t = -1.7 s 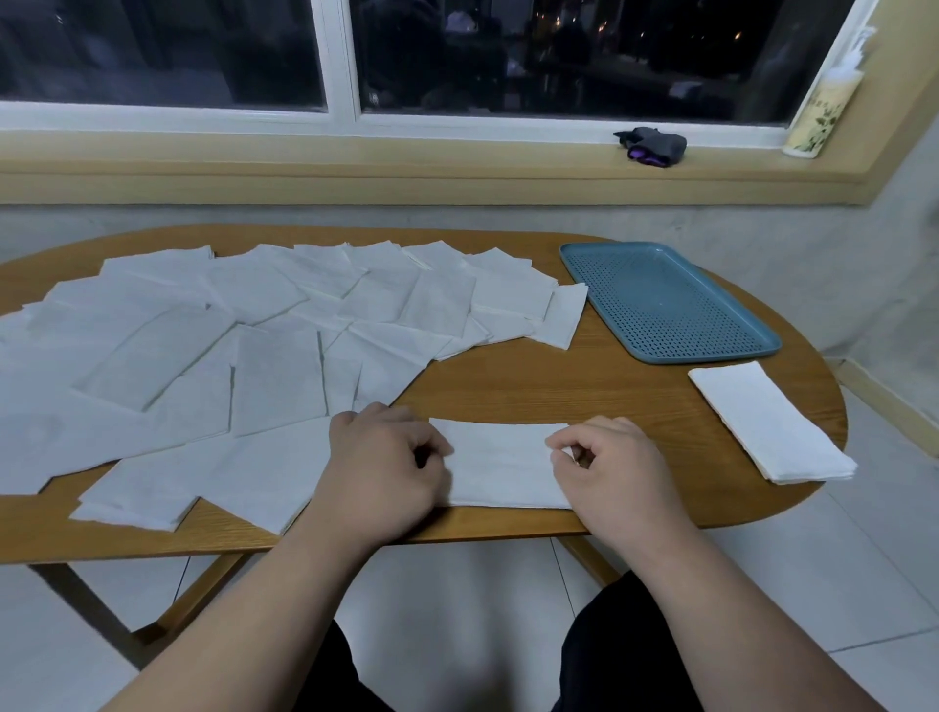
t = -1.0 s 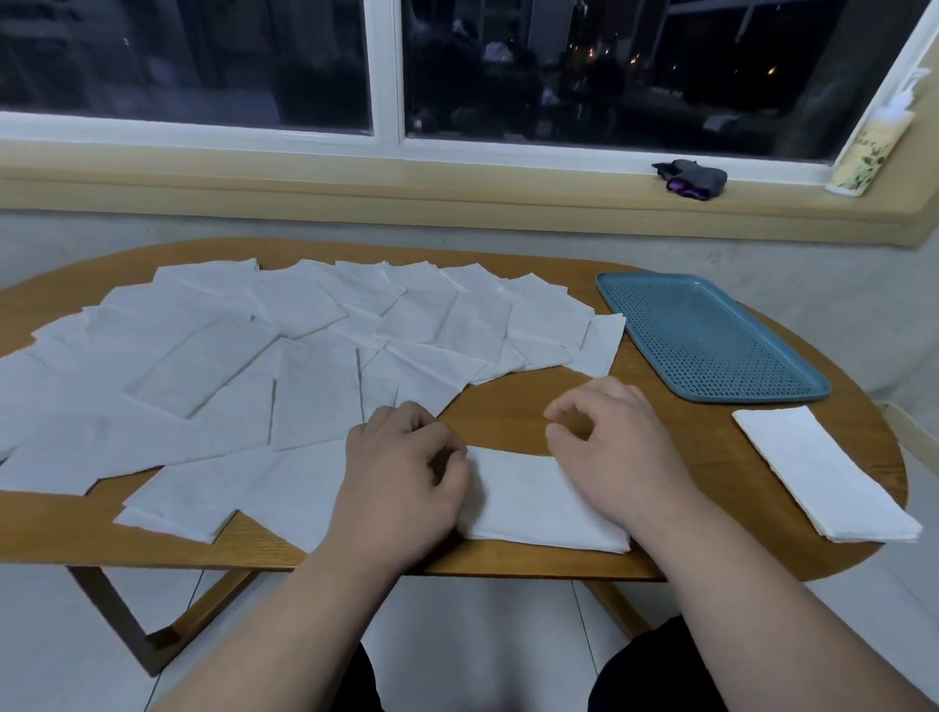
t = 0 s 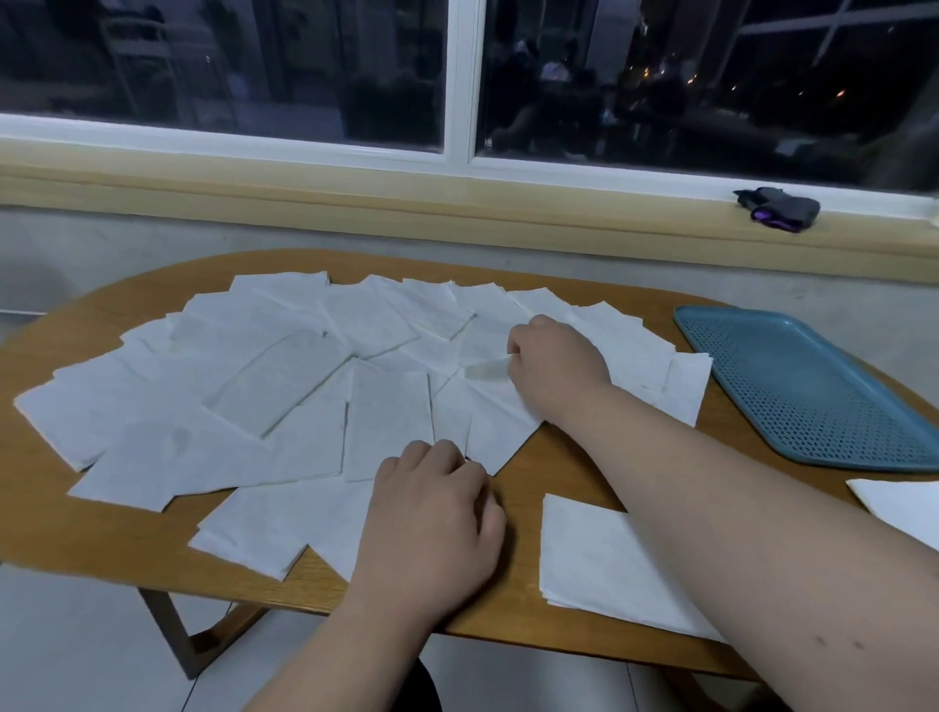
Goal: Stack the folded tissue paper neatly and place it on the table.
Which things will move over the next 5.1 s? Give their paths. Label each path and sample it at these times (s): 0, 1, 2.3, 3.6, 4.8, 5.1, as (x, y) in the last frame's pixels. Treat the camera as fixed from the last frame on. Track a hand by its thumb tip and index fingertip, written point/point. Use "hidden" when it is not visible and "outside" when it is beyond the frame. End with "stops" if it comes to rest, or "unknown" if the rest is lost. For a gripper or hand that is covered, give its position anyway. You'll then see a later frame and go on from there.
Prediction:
small stack of folded white tissues: (605, 564) (605, 564) (605, 564) (594, 565) (883, 551) (863, 553)
folded white tissue: (491, 360) (656, 474) (720, 483) (644, 566) hidden hidden
left hand: (484, 496)/(472, 508) (614, 536)/(609, 478) (648, 483)/(664, 473) (587, 517)/(588, 467) outside outside/(934, 468)
right hand: (527, 349)/(516, 356) (684, 533)/(647, 491) (743, 513)/(729, 519) (679, 533)/(668, 480) outside outside

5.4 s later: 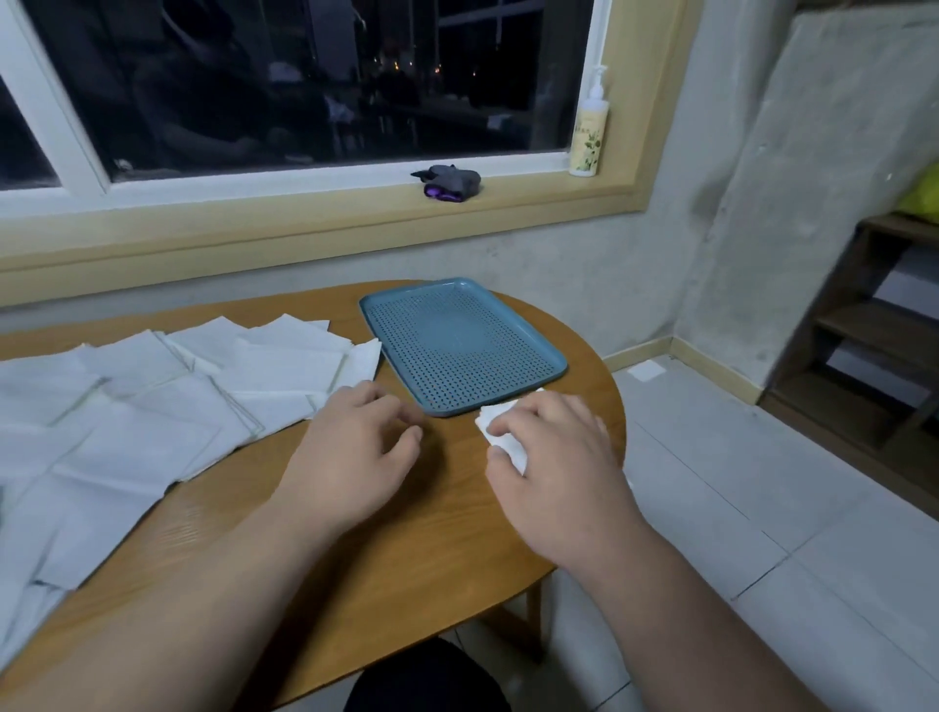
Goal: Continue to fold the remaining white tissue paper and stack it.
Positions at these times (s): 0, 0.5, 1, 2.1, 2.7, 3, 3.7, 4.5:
small stack of folded white tissues: (502, 430) (534, 447) stops
folded white tissue: (276, 410) (276, 410) (286, 408) (291, 407) (272, 420) (291, 544) (304, 568) (283, 594)
left hand: (415, 430)/(419, 425) (212, 483)/(231, 474) (208, 471)/(223, 468) (205, 472)/(222, 472) (202, 464)/(219, 453) (225, 552)/(249, 525) (208, 624)/(233, 587) (143, 566)/(163, 573)
right hand: (496, 443)/(489, 432) (294, 406)/(295, 394) (312, 379)/(309, 394) (324, 379)/(320, 396) (309, 441)/(303, 455) (324, 564)/(321, 580) (322, 542)/(302, 546) (305, 381)/(306, 392)

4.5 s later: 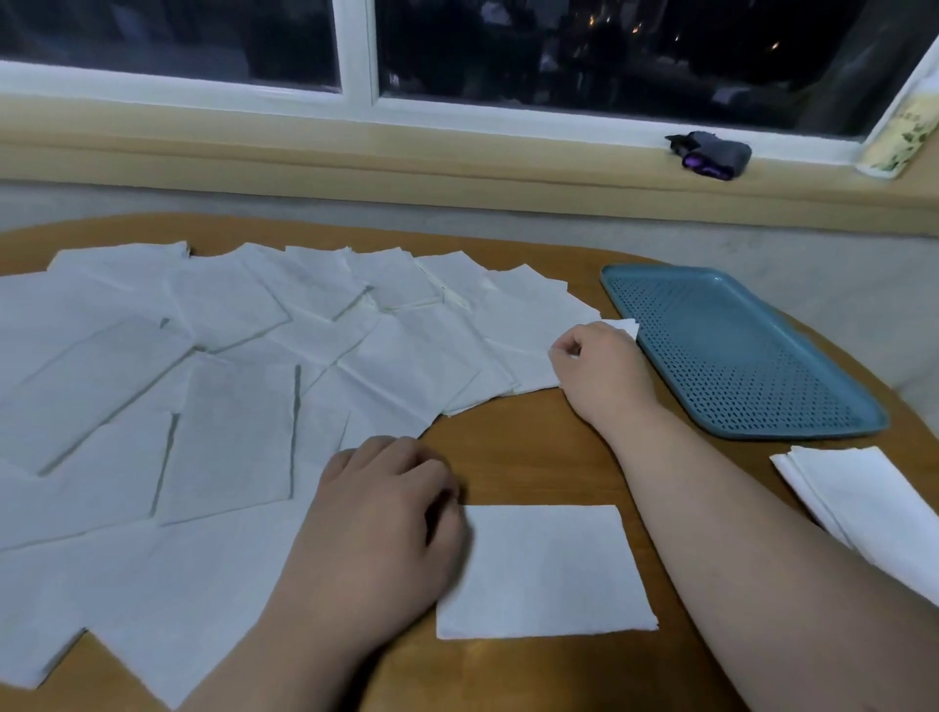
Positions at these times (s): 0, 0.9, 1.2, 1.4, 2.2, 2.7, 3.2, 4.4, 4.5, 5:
folded white tissue: (528, 319) (528, 319) (522, 313) (523, 313) (564, 517) (516, 541) (512, 511) (524, 497) stops
white tissue sheet: (393, 379) (393, 379) (393, 379) (393, 379) (393, 379) (393, 379) (393, 379) (443, 370) (497, 389) (608, 506)
left hand: (449, 503)/(452, 512) (457, 506)/(454, 522) (458, 507)/(455, 519) (460, 506)/(457, 518) (490, 522)/(509, 445) (461, 566)/(483, 556) (484, 596)/(486, 547) (473, 587)/(460, 558) (479, 592)/(468, 559) (542, 607)/(541, 529)
right hand: (562, 346)/(556, 357) (591, 325)/(573, 334) (574, 327)/(569, 314) (581, 330)/(565, 322) (614, 503)/(600, 497) (566, 516)/(558, 472) (552, 475)/(549, 451) (552, 340)/(546, 338) (605, 384)/(605, 371) (664, 478)/(650, 464)

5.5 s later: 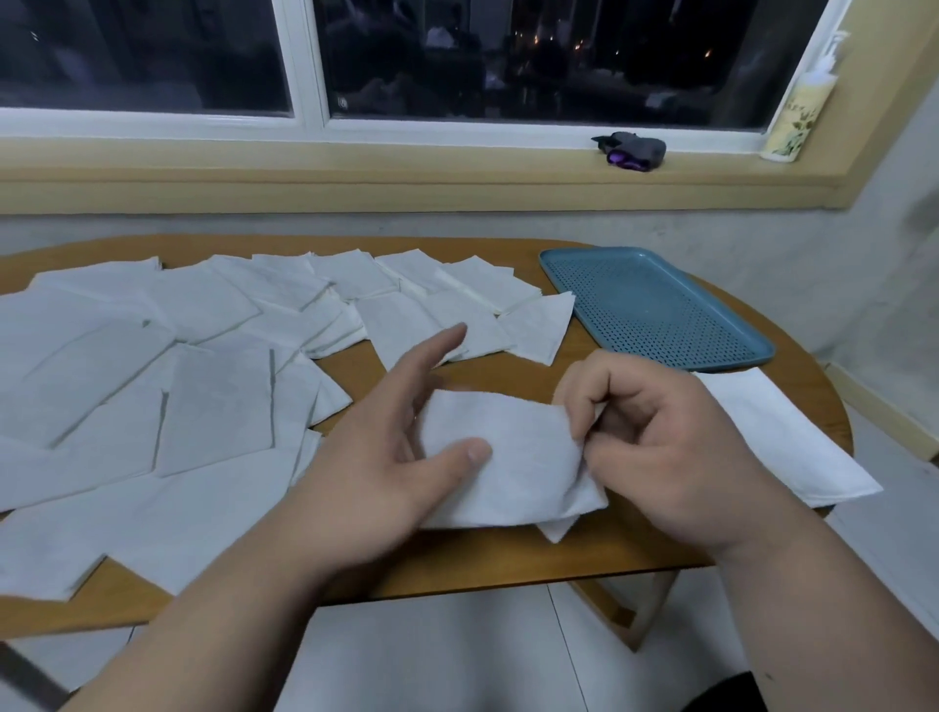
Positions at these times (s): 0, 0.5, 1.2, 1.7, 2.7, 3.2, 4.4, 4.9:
white tissue sheet: (502, 460) (458, 452) (461, 479) (471, 483) (424, 432) (431, 436) (451, 462) (451, 462)
left hand: (498, 443)/(472, 318) (417, 383)/(423, 337) (356, 508)/(427, 484) (429, 460)/(424, 431) (374, 401)/(387, 372) (374, 415)/(392, 397) (406, 500)/(422, 481) (403, 499)/(422, 481)
right hand: (586, 451)/(578, 437) (521, 367)/(507, 358) (560, 479)/(510, 476) (519, 440)/(525, 448) (488, 375)/(487, 351) (512, 403)/(478, 356) (456, 339)/(455, 346) (454, 343)/(452, 348)

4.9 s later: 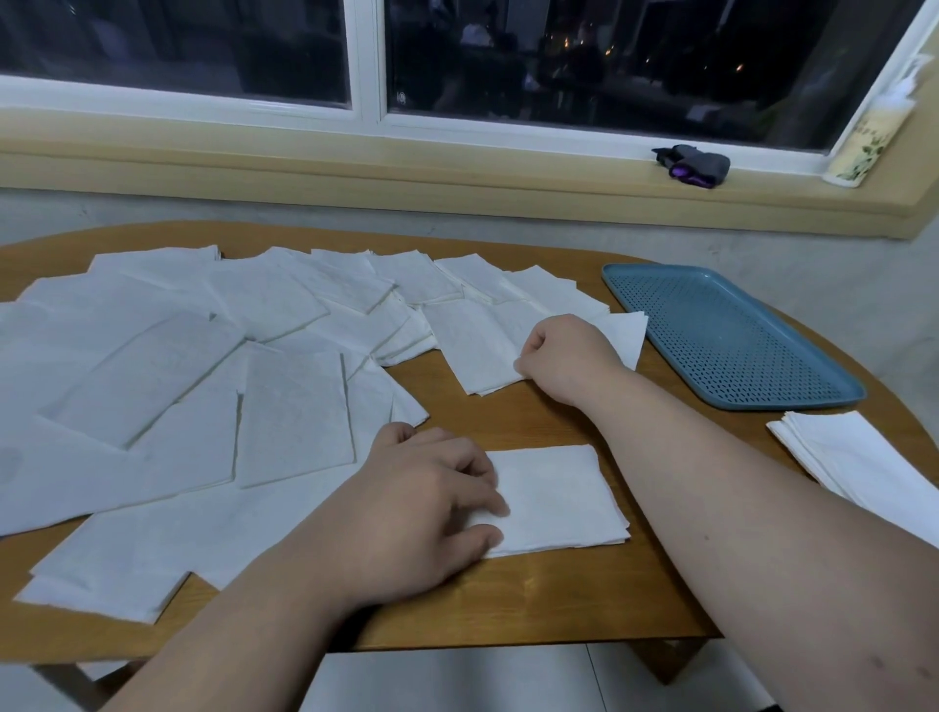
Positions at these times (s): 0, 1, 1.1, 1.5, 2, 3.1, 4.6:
folded white tissue: (477, 345) (547, 485) (537, 491) (516, 502) (535, 500) (550, 497) hidden
folded white tissue: hidden (485, 346) (485, 346) (485, 346) (485, 346) (474, 340) (509, 496)
left hand: (509, 537)/(516, 513) (495, 475)/(490, 385) (482, 478)/(510, 423) (472, 499)/(488, 486) (499, 526)/(501, 515) (503, 521)/(508, 498) (469, 519)/(484, 502)
right hand: (529, 360)/(525, 365) (596, 445)/(595, 429) (602, 438)/(573, 434) (575, 446)/(543, 468) (574, 443)/(546, 465) (535, 345)/(525, 344) (551, 452)/(529, 424)

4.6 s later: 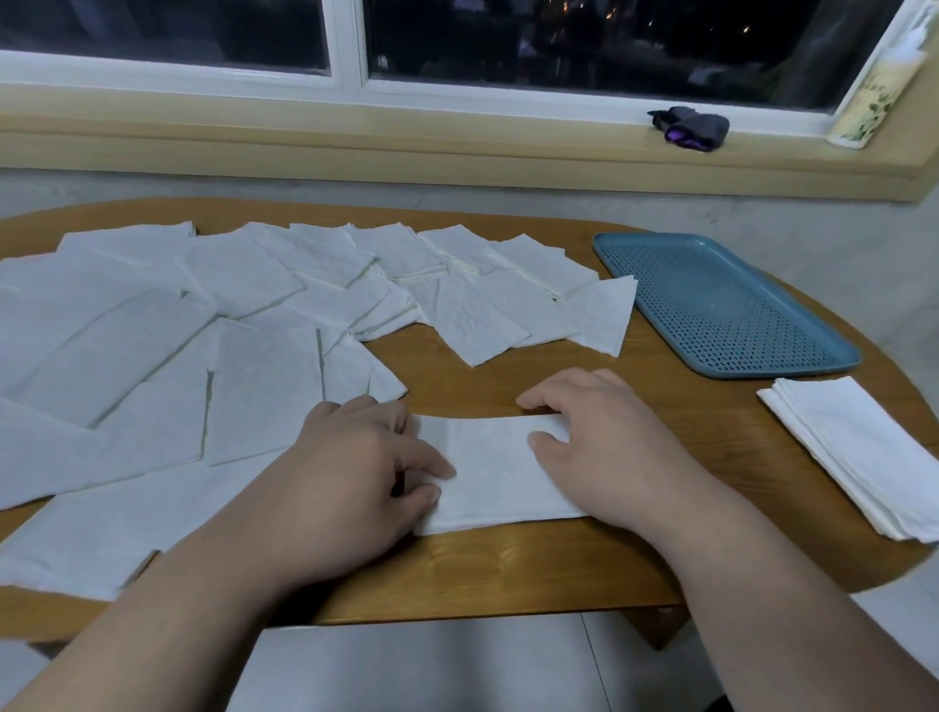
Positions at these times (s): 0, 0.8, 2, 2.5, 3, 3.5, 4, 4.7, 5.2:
folded white tissue: (491, 470) (653, 460) (842, 446) (860, 443) stops
folded white tissue: (469, 319) (469, 319) (469, 319) (469, 319) (477, 316) (489, 356) (535, 477) (524, 499) (524, 499)
left hand: (443, 493)/(460, 475) (645, 449)/(546, 294) (833, 426)/(842, 418) (674, 391)/(683, 378) (458, 376)/(459, 329) (453, 379)/(472, 349) (501, 517)/(505, 509) (469, 450)/(480, 444) (467, 439)/(479, 436)
right hand: (531, 424)/(509, 396) (685, 461)/(686, 451) outside/(902, 439) (761, 386)/(740, 364) (516, 356)/(499, 338) (513, 390)/(495, 392) (582, 488)/(593, 517) (506, 341)/(513, 328) (522, 326)/(526, 340)

